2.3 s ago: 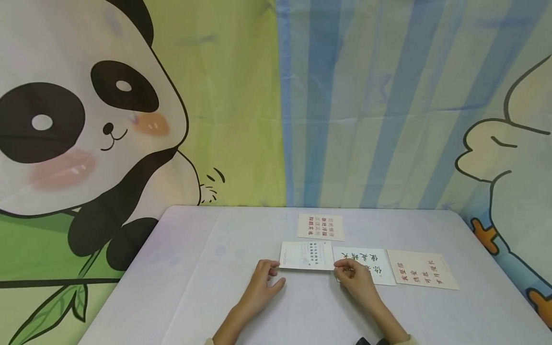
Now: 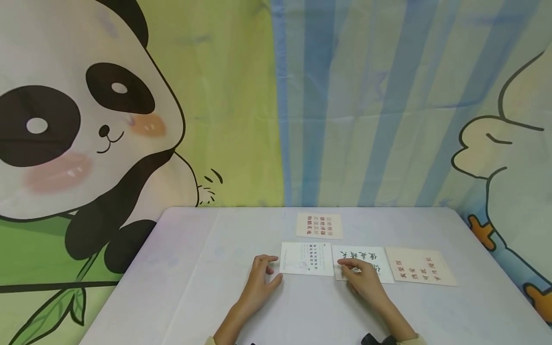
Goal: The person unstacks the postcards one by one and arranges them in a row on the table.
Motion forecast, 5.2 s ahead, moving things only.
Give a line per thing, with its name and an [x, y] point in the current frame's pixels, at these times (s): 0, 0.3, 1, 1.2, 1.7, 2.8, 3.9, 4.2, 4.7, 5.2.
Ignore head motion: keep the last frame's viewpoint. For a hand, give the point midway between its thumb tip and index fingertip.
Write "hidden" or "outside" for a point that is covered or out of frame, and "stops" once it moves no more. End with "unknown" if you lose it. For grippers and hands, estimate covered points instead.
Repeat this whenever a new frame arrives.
left hand: [278, 269] [282, 264] [289, 241] [294, 237] [297, 236] [298, 236] [296, 232] [294, 232] [292, 231] [289, 235]
right hand: [339, 267] [340, 264] [345, 243] [343, 242] [339, 242] [340, 241] stops

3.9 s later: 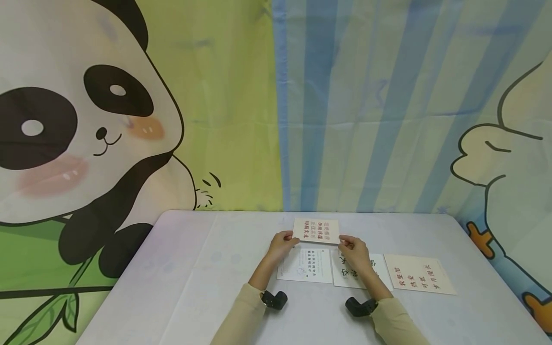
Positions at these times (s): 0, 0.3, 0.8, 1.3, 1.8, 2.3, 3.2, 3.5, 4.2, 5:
cream postcard with a dense block of red characters: [316, 231] [315, 231] [314, 230] [312, 232] [309, 235] [305, 238] [291, 241] [285, 243] [272, 249] [263, 251]
left hand: [294, 237] [292, 237] [290, 236] [287, 240] [284, 244] [279, 247] [265, 252] [258, 255] [247, 261] [238, 262]
right hand: [339, 243] [339, 242] [338, 240] [336, 243] [334, 245] [331, 247] [316, 250] [310, 253] [297, 259] [288, 264]

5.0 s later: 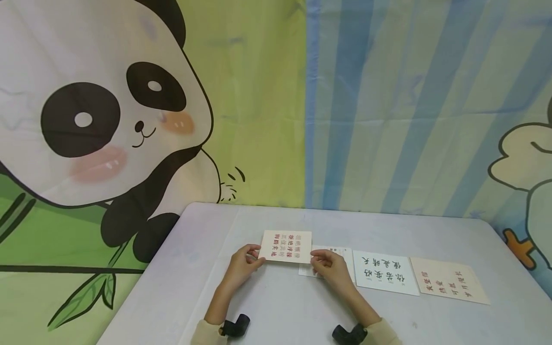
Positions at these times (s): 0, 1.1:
cream postcard with a dense block of red characters: [285, 246] [275, 252]
right hand: [310, 260] [297, 267]

